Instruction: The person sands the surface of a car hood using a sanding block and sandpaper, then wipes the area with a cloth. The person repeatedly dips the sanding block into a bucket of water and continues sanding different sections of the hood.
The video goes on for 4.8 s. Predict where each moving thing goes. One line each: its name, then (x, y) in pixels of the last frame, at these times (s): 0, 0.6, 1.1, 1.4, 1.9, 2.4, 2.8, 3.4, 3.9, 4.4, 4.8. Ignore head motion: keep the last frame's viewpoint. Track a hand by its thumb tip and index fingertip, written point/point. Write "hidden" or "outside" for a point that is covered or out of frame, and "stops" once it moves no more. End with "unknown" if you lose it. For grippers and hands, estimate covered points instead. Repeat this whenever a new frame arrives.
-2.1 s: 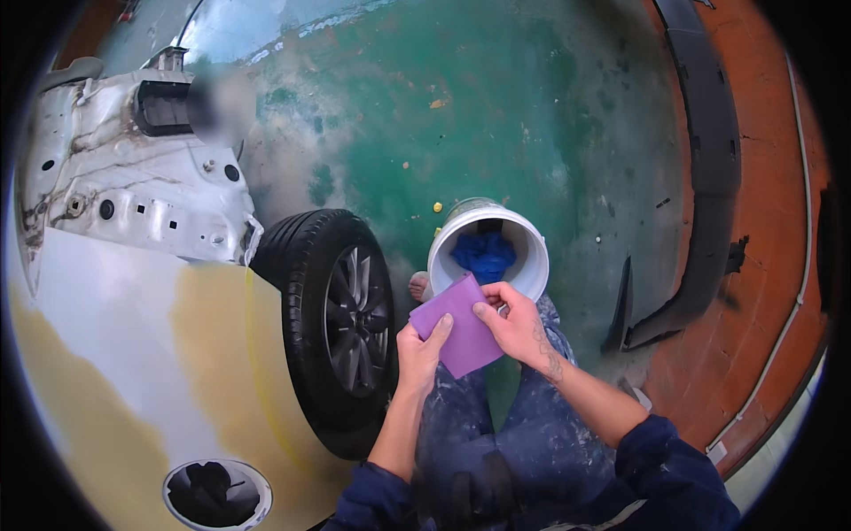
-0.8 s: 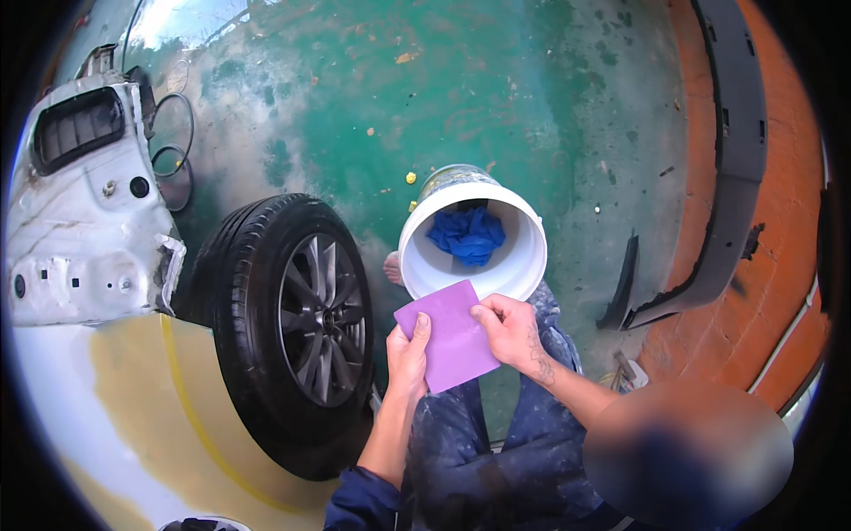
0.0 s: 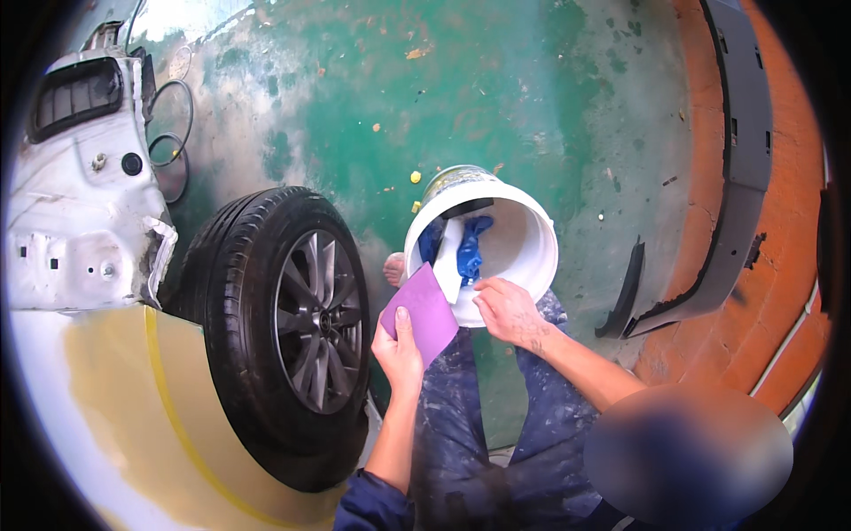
folded purple sandpaper: (422, 315) (424, 320) (435, 308) (422, 306) (432, 296) (454, 288) (478, 286) (517, 273) (508, 307) hidden hidden
blue cloth: (459, 243) (459, 243) (459, 243) (459, 243) (459, 243) (459, 243) (459, 243) (468, 289) hidden hidden hidden
long black-and-white sanding block: (449, 259) (473, 262) (490, 304) (474, 242) stops
green-and-black sanding block: (468, 207) (468, 207) (468, 207) (468, 207) (462, 272) (467, 271) (484, 277) (498, 309) (520, 360) hidden hidden
left hand: (399, 310)/(405, 306) (386, 316)/(397, 303) (404, 306)/(408, 294) (393, 308)/(397, 296) (436, 295)/(443, 282) (450, 300)/(447, 291) (450, 268)/(442, 265) (485, 278)/(467, 270) unknown
right hand: (477, 300)/(481, 290) (462, 273)/(474, 257) (475, 302)/(490, 275) (489, 229)/(501, 201) (450, 298)/(461, 242) (457, 301)/(469, 254) (462, 266)/(467, 247) (478, 237)/(481, 245) (471, 270)/(453, 271) unknown

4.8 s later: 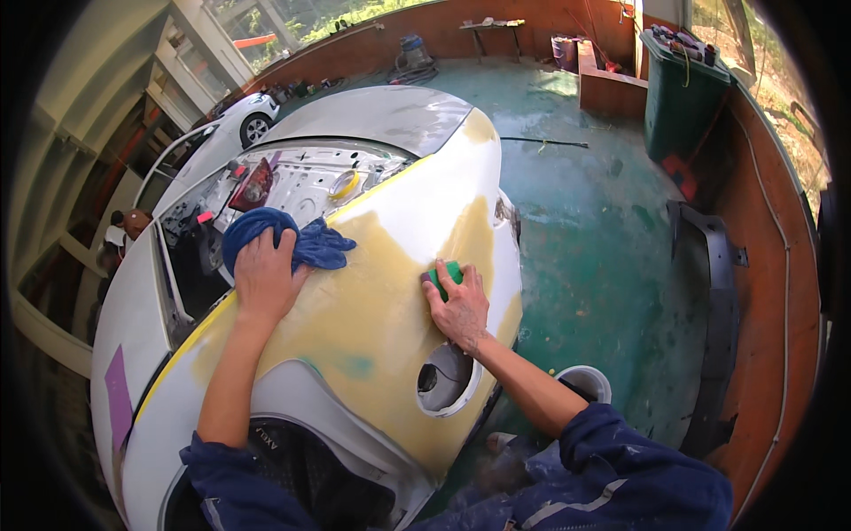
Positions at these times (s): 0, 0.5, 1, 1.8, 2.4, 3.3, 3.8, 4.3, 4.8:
folded purple sandpaper: (427, 281) (414, 299) (400, 270) (415, 253) (403, 290) (424, 248) (384, 287) (420, 208) (405, 296)
blue cloth: (282, 242) (277, 248) (277, 246) (296, 230) (272, 259) (283, 252) (267, 260) (278, 252) (270, 258)
green-and-black sanding block: (445, 280) (432, 288) (419, 254) (435, 238) (423, 280) (443, 242) (405, 277) (437, 202) (426, 291)
left hand: (308, 269)/(290, 240) (308, 276)/(301, 256) (310, 274)/(305, 258) (332, 252)/(332, 248) (291, 287)/(302, 263) (307, 282)/(316, 259) (296, 290)/(304, 267) stops
right hand: (430, 288)/(440, 264) (412, 288)/(426, 261) (399, 244)/(415, 224) (412, 226)/(430, 213) (401, 257)/(420, 242) (419, 227)/(441, 215) (385, 250)/(409, 233) (419, 182)/(442, 176) (406, 259)/(428, 241)

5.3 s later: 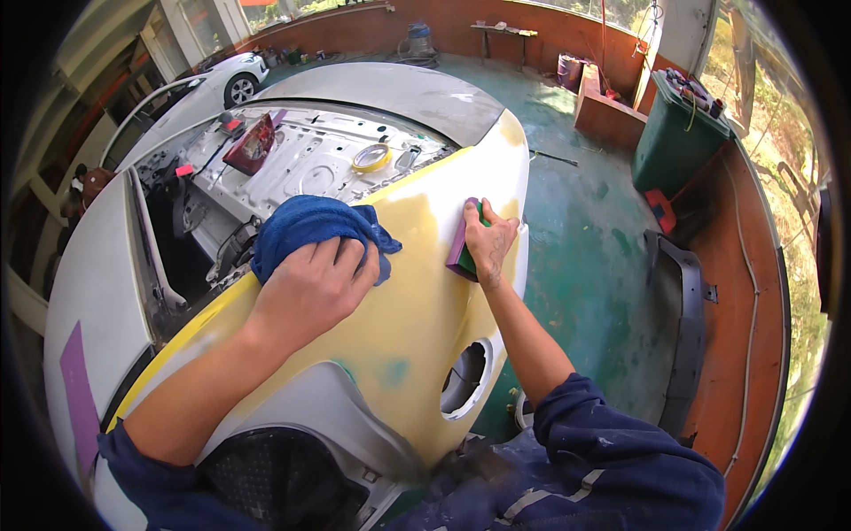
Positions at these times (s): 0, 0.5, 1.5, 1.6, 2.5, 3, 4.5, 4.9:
folded purple sandpaper: (460, 240) (414, 299) (400, 291) (400, 290) (425, 211) (423, 290) (427, 268) (422, 234)
blue cloth: (320, 234) (304, 247) stops
green-and-black sanding block: (475, 240) (434, 293) (422, 274) (421, 274) (443, 209) (444, 283) (444, 263) (440, 230)
left hand: (344, 279)/(363, 251) (328, 282)/(338, 259) (334, 280)/(344, 257) (328, 283)/(338, 260) (336, 280)/(345, 259) (330, 282)/(336, 268) (331, 283)/(342, 261) (334, 283)/(344, 260)
right hand: (462, 214)/(480, 208) (423, 261)/(441, 245) (414, 242)/(432, 220) (403, 252)/(420, 226) (436, 186)/(455, 179) (427, 247)/(445, 230) (435, 221)/(453, 210) (430, 202)/(446, 191)

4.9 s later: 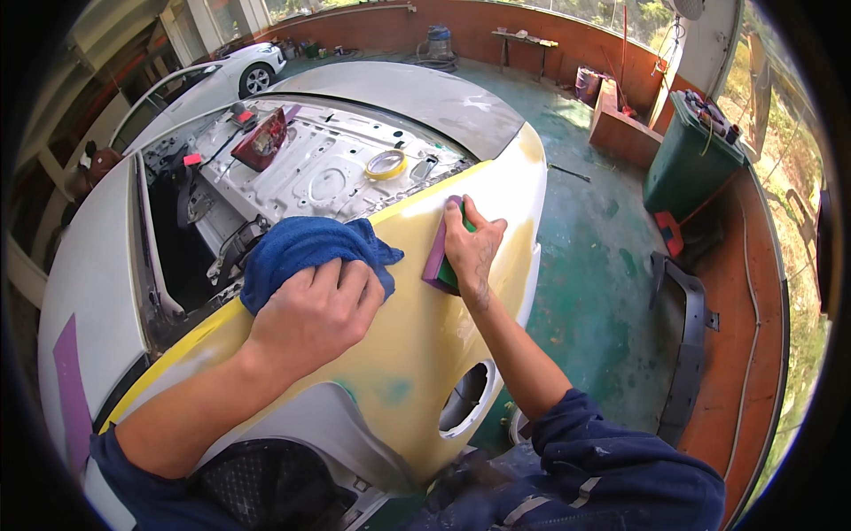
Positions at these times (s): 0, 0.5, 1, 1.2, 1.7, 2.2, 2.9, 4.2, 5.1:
folded purple sandpaper: (437, 247) (435, 230) (443, 312) (442, 286) (451, 276) (453, 324) (420, 331) (478, 280) (454, 278)
blue cloth: (315, 254) (318, 253) (312, 264) (316, 255) (321, 253) (312, 261) (320, 229) (338, 222) (329, 221)
green-and-black sanding block: (456, 244) (453, 229) (464, 311) (462, 285) (469, 281) (473, 322) (445, 329) (497, 278) (475, 274)
left hand: (344, 298)/(357, 275) (345, 303)/(355, 281) (346, 305)/(342, 309) (351, 289)/(345, 294) (360, 288)/(357, 284) (367, 288)/(366, 279) (363, 262)/(368, 234) (395, 249)/(394, 242) (399, 251)/(397, 241)
right hand: (449, 215)/(466, 204) (450, 205)/(467, 196) (457, 278)/(477, 265) (456, 261)/(476, 249) (464, 252)/(483, 243) (463, 286)/(483, 271) (437, 294)/(454, 278) (486, 260)/(500, 249) (467, 250)/(481, 239)

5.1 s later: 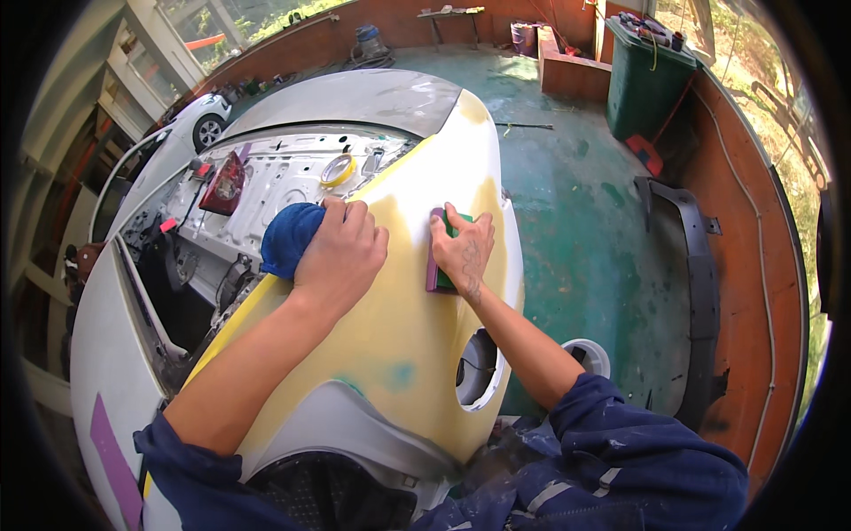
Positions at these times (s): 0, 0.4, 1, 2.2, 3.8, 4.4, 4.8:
folded purple sandpaper: (433, 256) (463, 242) (393, 336) (285, 369) (247, 392) (385, 340) (369, 304)
blue cloth: (295, 236) (303, 235) (253, 255) (148, 354) (144, 348) (151, 340) (150, 343)
green-and-black sanding block: (452, 246) (479, 234) (415, 325) (304, 336) (277, 382) (410, 321) (391, 285)
left hand: (366, 244)/(361, 236) (371, 243)/(367, 230) (323, 267)/(316, 270) (216, 344)/(209, 344) (181, 338)/(174, 322) (198, 337)/(189, 321) (192, 336)/(184, 321)
right hand: (437, 226)/(448, 212) (455, 221)/(465, 206) (392, 296)/(408, 273) (289, 349)/(293, 302) (251, 413)/(233, 368) (369, 319)/(382, 284) (360, 276)/(374, 245)

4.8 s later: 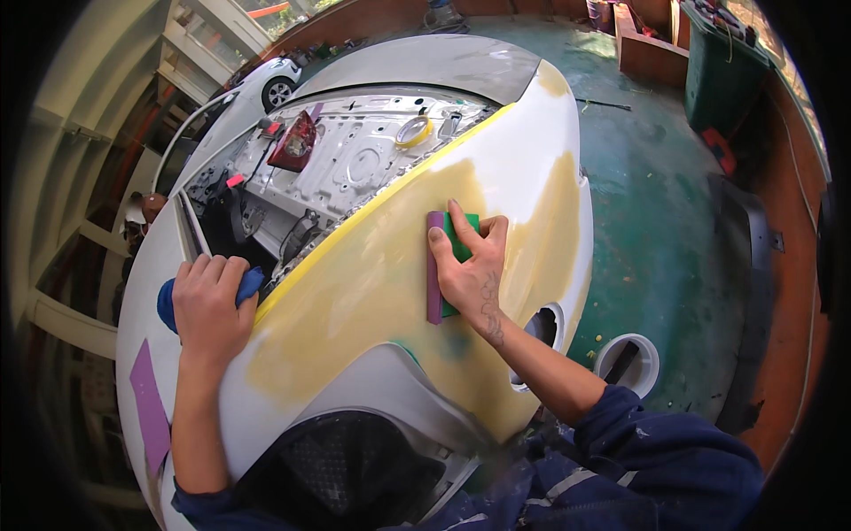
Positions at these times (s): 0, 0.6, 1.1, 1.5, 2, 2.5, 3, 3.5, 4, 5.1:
folded purple sandpaper: (433, 269) (272, 322) (283, 319) (260, 324) (252, 342) (352, 337) (352, 286) (268, 337) (276, 385) (405, 262)
blue cloth: (202, 295) (168, 300) (168, 346) (169, 350) (168, 356) (176, 349) (186, 366) (164, 389) (165, 376) (493, 299)
green-and-black sanding block: (457, 252) (299, 319) (308, 315) (288, 321) (276, 338) (342, 305) (336, 255) (244, 302) (247, 358) (378, 254)
left hand: (247, 289)/(240, 275) (226, 287)/(218, 289) (203, 336)/(192, 320) (192, 346)/(181, 322) (201, 342)/(191, 319) (207, 340)/(188, 313) (204, 365)/(174, 336) (174, 387)/(143, 373) (176, 382)/(147, 368) (502, 269)/(490, 281)
right hand: (427, 240)/(444, 209) (292, 318)/(289, 274) (280, 324)/(277, 280) (263, 333)/(253, 293) (251, 336)/(239, 297) (373, 329)/(319, 315) (371, 287)/(320, 285) (290, 319)/(243, 328) (289, 370)/(264, 378) (418, 245)/(397, 264)

